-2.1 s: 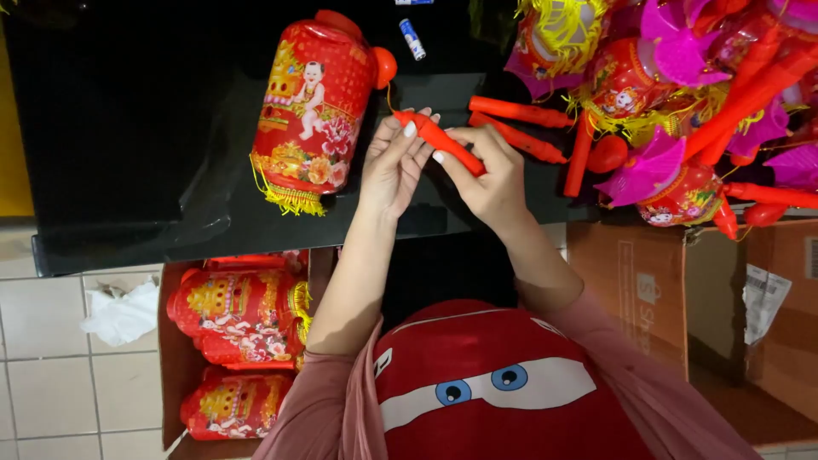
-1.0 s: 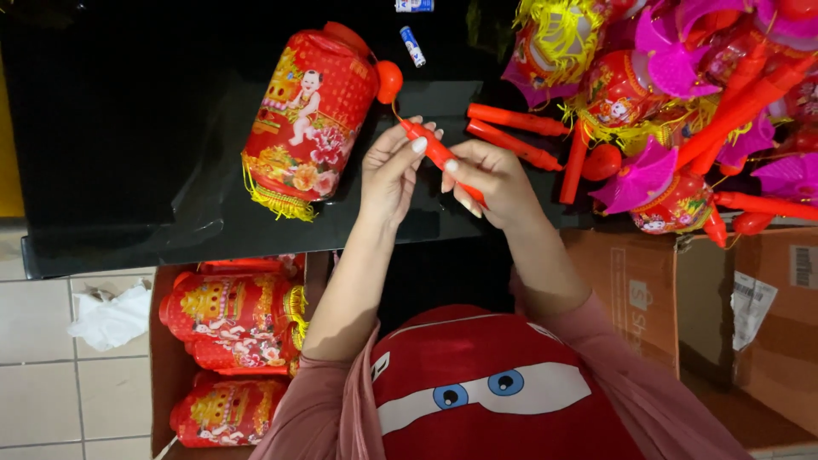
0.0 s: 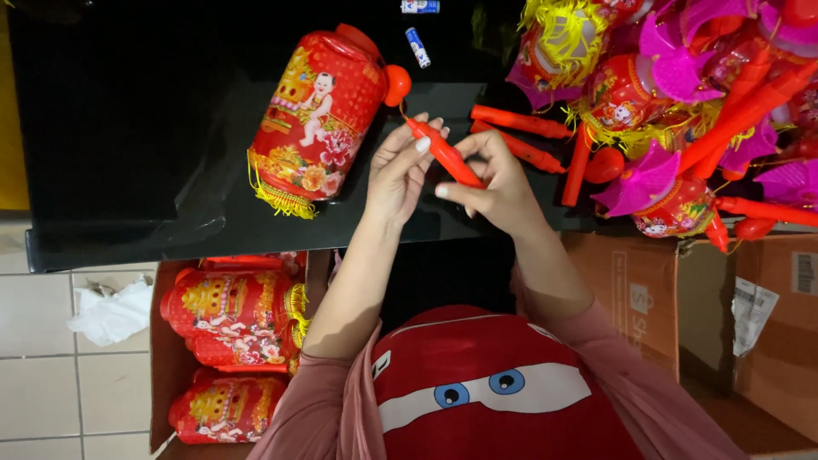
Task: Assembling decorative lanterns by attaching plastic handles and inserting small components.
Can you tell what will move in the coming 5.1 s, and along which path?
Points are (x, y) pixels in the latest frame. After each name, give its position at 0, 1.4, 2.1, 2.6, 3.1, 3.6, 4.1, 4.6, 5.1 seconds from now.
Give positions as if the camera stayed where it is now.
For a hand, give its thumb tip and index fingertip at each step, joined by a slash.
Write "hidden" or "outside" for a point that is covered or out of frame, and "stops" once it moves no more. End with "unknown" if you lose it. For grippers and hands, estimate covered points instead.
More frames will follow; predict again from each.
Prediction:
red cylindrical lantern with yellow tassel: (317, 119) (317, 119) (317, 119) (317, 119) (305, 118) (214, 330) (210, 381) (211, 396) (211, 396)
red plastic lantern handle: (445, 153) (445, 151) (444, 151) (455, 169) (459, 157) (261, 266) (212, 347) hidden hidden
left hand: (428, 143)/(425, 117) (429, 139)/(423, 114) (433, 140)/(428, 114) (451, 148)/(444, 122) (340, 174)/(239, 115) (220, 380)/(184, 345) (212, 401)/(211, 416) (192, 340)/(115, 390) outside
right hand: (439, 192)/(457, 154) (443, 167)/(449, 143) (436, 169)/(459, 129) (460, 165)/(439, 165) (468, 155)/(449, 138) (267, 263)/(257, 246) (247, 356)/(214, 341) (229, 334)/(211, 326) (311, 134)/(300, 113)

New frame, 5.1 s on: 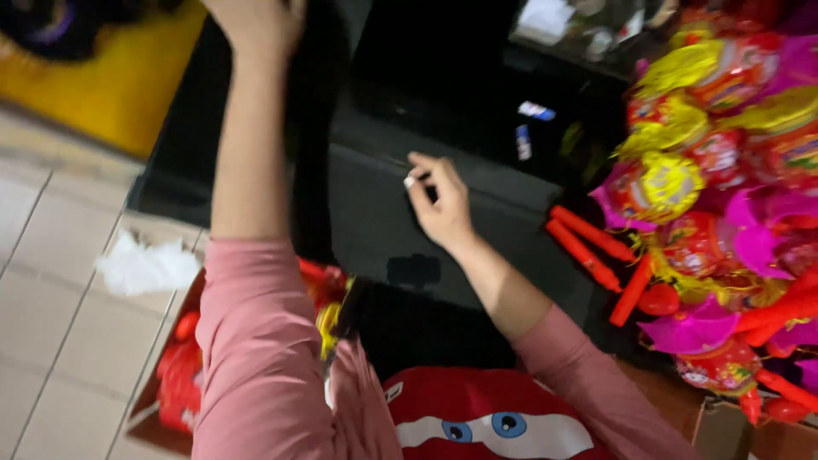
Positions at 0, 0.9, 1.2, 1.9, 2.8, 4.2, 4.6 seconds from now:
red cylindrical lantern with yellow tassel: hidden outside (272, 14) (543, 186) (569, 193) (567, 199) (558, 199)
left hand: (305, 6)/outside outside (303, 62)/(231, 30) (503, 263)/(495, 182) (535, 279)/(529, 220) (486, 251)/(480, 262) (544, 257)/(509, 275)
right hand: (413, 178)/(412, 158) (411, 166)/(406, 159) (419, 160)/(440, 124) (544, 238)/(602, 153) (591, 232)/(573, 179) (607, 220)/(583, 177) (596, 221)/(568, 177)

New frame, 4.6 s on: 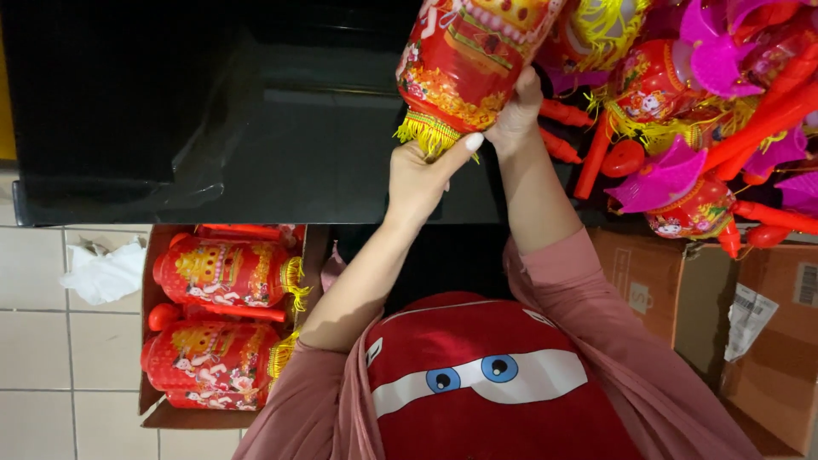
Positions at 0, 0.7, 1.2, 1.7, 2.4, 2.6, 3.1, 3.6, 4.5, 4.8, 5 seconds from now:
red cylindrical lantern with yellow tassel: (473, 61) (484, 58) (482, 58) (493, 62) (488, 74) (440, 87) (367, 116) (380, 111) (414, 120) (438, 132) (450, 159)
red plastic lantern handle: hidden hidden hidden hidden hidden hidden (489, 133) (484, 90) (488, 101) (544, 138) (550, 175)
left hand: (476, 139)/(443, 171) (407, 150)/(397, 161) (458, 146)/(437, 174) (435, 149)/(418, 119) (359, 151)/(319, 99) (422, 211)/(327, 61) (335, 142)/(345, 98) (340, 130)/(371, 112) (400, 179)/(392, 102) (420, 217)/(382, 82) (426, 216)/(389, 93)
right hand: (521, 75)/(479, 29) (538, 71)/(503, 20) (532, 73)/(497, 24) (517, 92)/(492, 23) (450, 147)/(471, 14) (445, 167)/(471, 20) (498, 164)/(481, 121) (487, 153)/(473, 114) (463, 159)/(465, 118) (491, 164)/(483, 166) (504, 176)/(510, 177)

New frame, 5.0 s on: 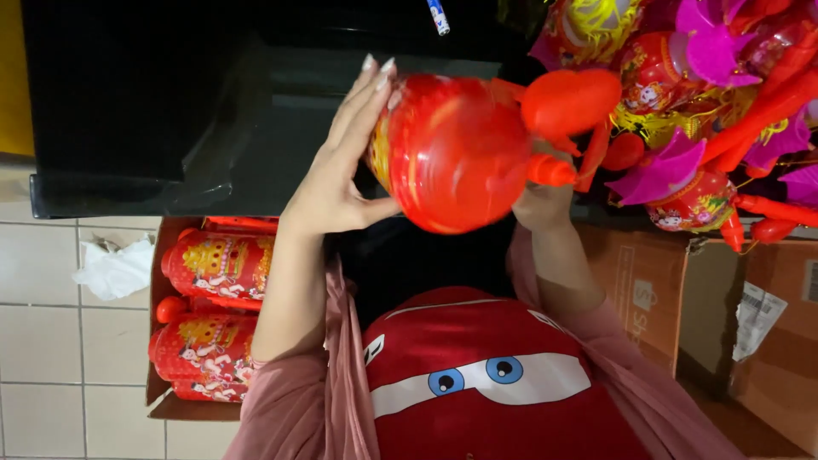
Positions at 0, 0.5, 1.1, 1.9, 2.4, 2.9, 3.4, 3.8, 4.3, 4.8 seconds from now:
red cylindrical lantern with yellow tassel: (447, 151) (430, 164) (432, 110) (446, 106) (452, 106) (423, 106) (430, 101) (438, 105) (446, 100) (427, 116)
red plastic lantern handle: (550, 170) (531, 218) (528, 97) (535, 93) (548, 99) (513, 102) (519, 100) (527, 100) (529, 98) (509, 107)
left hand: (423, 204)/(387, 83) (429, 208)/(409, 191) (384, 122)/(407, 92) (404, 144)/(417, 104) (384, 124)/(388, 69) (378, 113)/(410, 94) (371, 101)/(387, 76) (395, 131)/(408, 90) (395, 144)/(401, 77) (387, 130)/(400, 96)
right hand: (502, 169)/(508, 170) (498, 198)/(500, 167) (525, 130)/(503, 118) (533, 127)/(509, 81) (547, 136)/(522, 87) (511, 134)/(484, 92) (519, 130)/(485, 95) (526, 130)/(500, 80) (533, 119)/(505, 95) (504, 140)/(482, 112)

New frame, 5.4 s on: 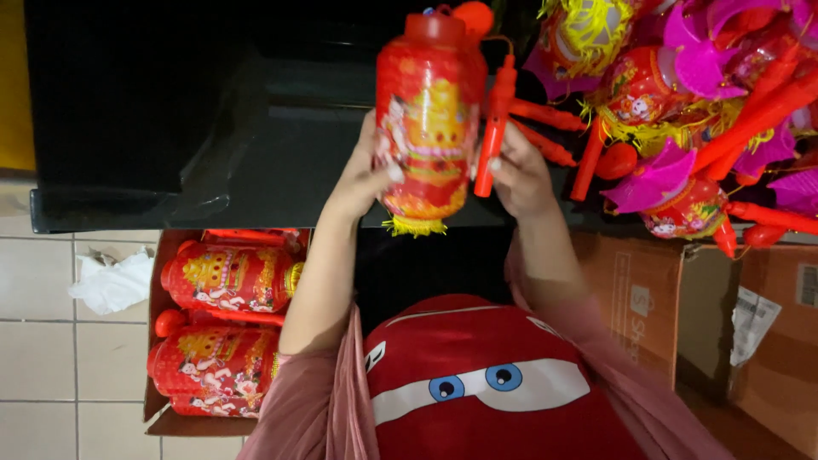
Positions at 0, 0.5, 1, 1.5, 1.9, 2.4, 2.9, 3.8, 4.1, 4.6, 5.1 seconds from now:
red cylindrical lantern with yellow tassel: (429, 121) (438, 146) (403, 134) (352, 129) (315, 114) stops
red plastic lantern handle: (495, 128) (533, 223) (513, 139) (467, 118) (481, 134) (462, 124) (457, 125) (445, 128) stops
left hand: (404, 171)/(395, 96) (423, 195)/(404, 167) (416, 209)/(360, 108) (330, 124)/(289, 118) (488, 193)/(457, 149) (427, 87)/(435, 70) (414, 97)/(419, 81) (412, 100)/(417, 83) (406, 99)/(412, 86) (406, 98)/(410, 85) (403, 96)/(406, 83)
right hand: (490, 159)/(482, 119) (505, 187)/(517, 154) (481, 175)/(480, 148) (480, 147)/(474, 118) (494, 159)/(492, 128) (502, 150)/(469, 170) (484, 151)/(485, 158) (485, 152)/(482, 169) (480, 159)/(480, 153) (497, 151)/(483, 136) (479, 154)/(476, 137)

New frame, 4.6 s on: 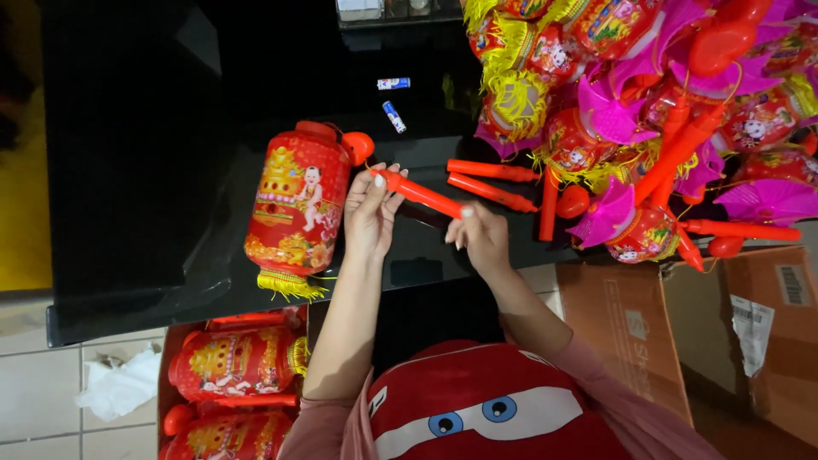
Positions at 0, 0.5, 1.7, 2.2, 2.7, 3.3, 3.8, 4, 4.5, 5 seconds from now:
red plastic lantern handle: (419, 194) (419, 197) (442, 178) (383, 177) (390, 174) (392, 164) stops
blue and white AA battery: (394, 116) (394, 116) (394, 116) (394, 116) (395, 118) (425, 142) (423, 151) (425, 153) (424, 148) (408, 165)
left hand: (379, 177)/(381, 166) (376, 176)/(378, 165) (373, 175)/(377, 164) (381, 173)/(381, 157) (393, 172)/(388, 163) (397, 172)/(388, 155) stops
right hand: (465, 209)/(452, 198) (451, 214)/(446, 200) (462, 208)/(467, 185) (419, 164)/(419, 141) (395, 122)/(387, 97) (425, 147)/(422, 131) (431, 151)/(439, 136) (434, 149)/(444, 138) (437, 139)/(443, 131) (413, 169)/(422, 158)

